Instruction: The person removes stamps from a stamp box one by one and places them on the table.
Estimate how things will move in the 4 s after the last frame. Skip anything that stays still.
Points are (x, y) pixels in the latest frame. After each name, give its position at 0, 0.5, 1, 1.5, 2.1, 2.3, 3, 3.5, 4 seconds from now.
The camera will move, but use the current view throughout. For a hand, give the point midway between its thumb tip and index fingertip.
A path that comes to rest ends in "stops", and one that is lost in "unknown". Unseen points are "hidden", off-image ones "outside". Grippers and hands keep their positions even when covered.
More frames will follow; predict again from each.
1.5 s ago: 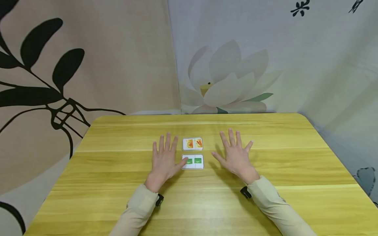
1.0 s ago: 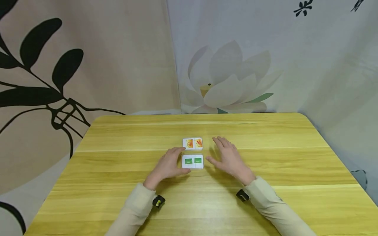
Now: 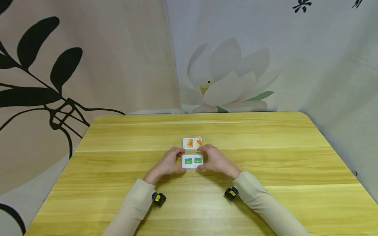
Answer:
clear plastic box lid: (193, 160) (192, 160) (192, 160) (192, 159) (192, 159) (193, 159) (198, 158) (207, 158) (217, 158)
right hand: (194, 160) (193, 162) (192, 161) (193, 161) (192, 161) (192, 161) (201, 157) (210, 157) (220, 157)

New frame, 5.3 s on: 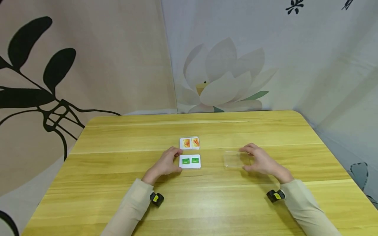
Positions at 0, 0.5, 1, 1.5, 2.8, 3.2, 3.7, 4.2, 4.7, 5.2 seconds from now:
clear plastic box lid: (235, 159) (243, 161) stops
right hand: (237, 159) (244, 160) (247, 161) (245, 161) (225, 154) (215, 154) (205, 154) (197, 156) (193, 157) (192, 159)

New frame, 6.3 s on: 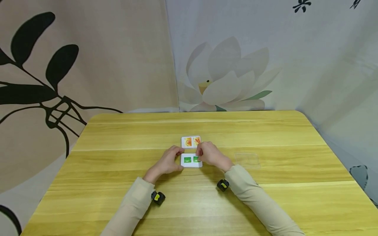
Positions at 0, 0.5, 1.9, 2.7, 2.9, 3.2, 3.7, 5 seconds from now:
green stamp: (197, 159) (197, 159) (211, 157) (222, 158) (224, 158) (225, 158) (225, 159) hidden
right hand: (195, 158) (194, 157) (209, 154) (220, 154) (222, 154) (223, 155) (223, 155) (202, 152)

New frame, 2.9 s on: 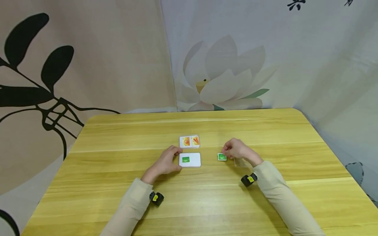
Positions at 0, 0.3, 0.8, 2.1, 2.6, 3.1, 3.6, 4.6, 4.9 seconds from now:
right hand: (220, 154) (221, 154) (221, 154) (200, 152) (190, 155) (184, 157) stops

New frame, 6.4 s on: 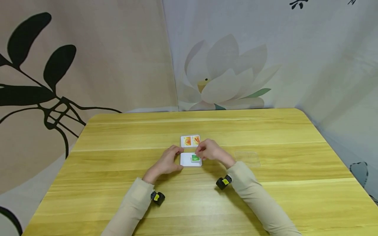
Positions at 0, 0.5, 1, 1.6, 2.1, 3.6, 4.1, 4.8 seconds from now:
green stamp: (196, 158) (201, 158) (207, 157) (212, 156) stops
left hand: (180, 159) (180, 159) (180, 159) (180, 159) (180, 159) (215, 151) (231, 153) (236, 156)
right hand: (193, 155) (199, 156) (205, 155) (210, 154) (210, 155) (236, 149) (247, 152) (250, 155)

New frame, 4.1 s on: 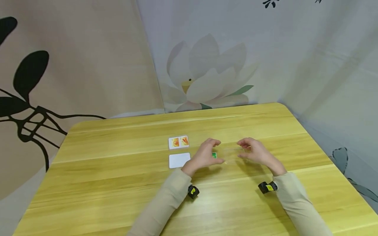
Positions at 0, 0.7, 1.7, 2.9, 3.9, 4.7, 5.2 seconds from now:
clear plastic box lid: (234, 157) (234, 157) (235, 156) (223, 152) (206, 153) (191, 154) (185, 155)
left hand: (219, 151) (224, 154) (223, 154) (212, 149) (194, 151) (180, 153) (173, 155)
right hand: (235, 149) (237, 152) (238, 154) (227, 150) (210, 150) (196, 152) (190, 154)

